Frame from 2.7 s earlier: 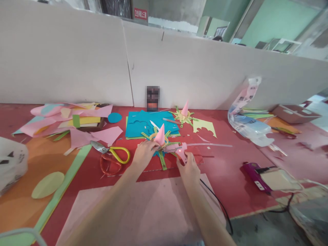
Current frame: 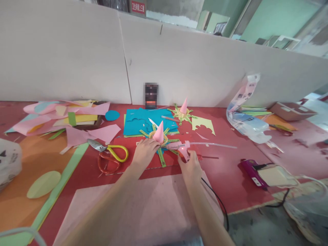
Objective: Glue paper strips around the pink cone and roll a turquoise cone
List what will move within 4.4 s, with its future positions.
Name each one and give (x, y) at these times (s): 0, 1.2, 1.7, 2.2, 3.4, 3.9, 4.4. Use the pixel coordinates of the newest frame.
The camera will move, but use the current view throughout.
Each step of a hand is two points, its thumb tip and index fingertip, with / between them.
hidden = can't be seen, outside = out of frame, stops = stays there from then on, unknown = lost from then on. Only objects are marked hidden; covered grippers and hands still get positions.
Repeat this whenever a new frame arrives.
pink hot glue gun: (182, 148) (182, 148) (182, 148) (185, 148) (188, 147) (193, 146) (191, 146)
left hand: (159, 146)/(159, 147) (159, 146)/(160, 147) (159, 146)/(160, 147) (157, 144)/(157, 145) (163, 133)/(160, 128) (163, 127)/(164, 121) (158, 133)/(158, 125)
right hand: (181, 156)/(187, 152) (180, 156)/(187, 152) (180, 156)/(186, 152) (182, 155)/(189, 152) (185, 155)/(193, 151) stops

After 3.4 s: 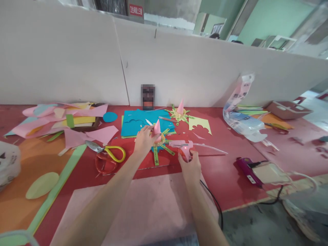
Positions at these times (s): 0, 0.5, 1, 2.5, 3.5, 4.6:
pink hot glue gun: (184, 147) (188, 146) (187, 146) (179, 147) (176, 147) (175, 146)
left hand: (159, 133)/(156, 129) (158, 127)/(159, 122) (153, 134)/(154, 126) (154, 144)/(151, 139) (154, 144)/(154, 145) (154, 144)/(154, 145)
right hand: (181, 154)/(189, 151) (183, 153)/(192, 150) (182, 153)/(191, 150) (176, 154)/(184, 150) (175, 154)/(182, 150) (174, 154)/(179, 150)

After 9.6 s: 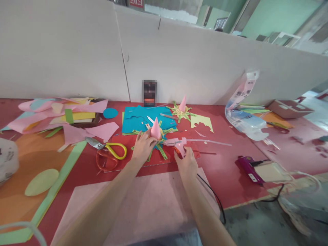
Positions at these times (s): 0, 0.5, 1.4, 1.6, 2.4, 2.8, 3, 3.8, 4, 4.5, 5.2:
pink hot glue gun: (179, 145) (179, 145) (184, 144) (186, 144) (186, 143) (182, 145) (180, 145) (176, 146) stops
left hand: (156, 141)/(157, 142) (155, 141)/(156, 143) (160, 126)/(157, 119) (161, 124)/(160, 121) (151, 131)/(151, 129) (155, 143)/(154, 144) stops
right hand: (177, 152)/(183, 149) (177, 152)/(183, 149) (181, 152)/(188, 149) (182, 151)/(190, 148) (183, 151)/(190, 148) (180, 153)/(187, 149) (179, 154)/(185, 149) (176, 154)/(180, 150) stops

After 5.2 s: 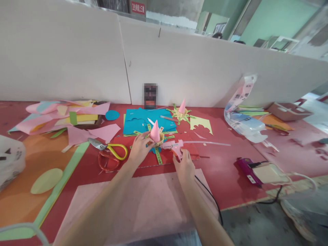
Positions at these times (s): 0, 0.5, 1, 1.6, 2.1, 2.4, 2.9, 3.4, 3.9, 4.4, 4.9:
pink hot glue gun: (175, 147) (176, 147) (177, 147) (178, 147) (179, 147) (180, 147) (180, 146) (194, 144) (202, 129) (200, 135) (200, 135)
left hand: (154, 143)/(154, 145) (154, 143)/(154, 144) (154, 143)/(154, 144) (154, 143)/(154, 144) (154, 143)/(155, 144) (154, 143)/(154, 145) (154, 143)/(154, 144) (149, 139)/(150, 139) (144, 136)/(146, 134) (151, 140)/(146, 130) (154, 142)/(151, 130)
right hand: (176, 155)/(179, 151) (176, 155)/(179, 151) (178, 155)/(181, 151) (179, 155)/(183, 151) (179, 155)/(183, 151) (179, 155)/(184, 151) (179, 155)/(184, 151) (191, 150)/(199, 148) (198, 135)/(204, 131) (177, 129)/(173, 128) (167, 134)/(164, 135)

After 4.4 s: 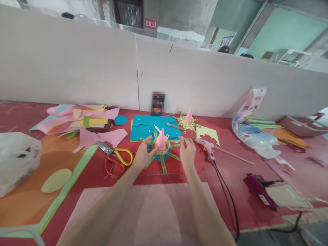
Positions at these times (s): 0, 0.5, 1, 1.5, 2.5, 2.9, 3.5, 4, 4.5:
left hand: (157, 147)/(153, 137) (160, 150)/(158, 138) (160, 149)/(158, 138) (160, 149)/(158, 138) (160, 149)/(158, 138) (159, 148)/(158, 138) (160, 149)/(158, 138) (156, 146)/(156, 145) (158, 151)/(157, 152)
right hand: (184, 139)/(180, 137) (174, 143)/(170, 143) (172, 144)/(168, 146) (170, 145)/(166, 140) (169, 146)/(166, 140) (169, 145)/(166, 141) (167, 145)/(165, 140) (167, 150)/(166, 149) (166, 151)/(164, 152)

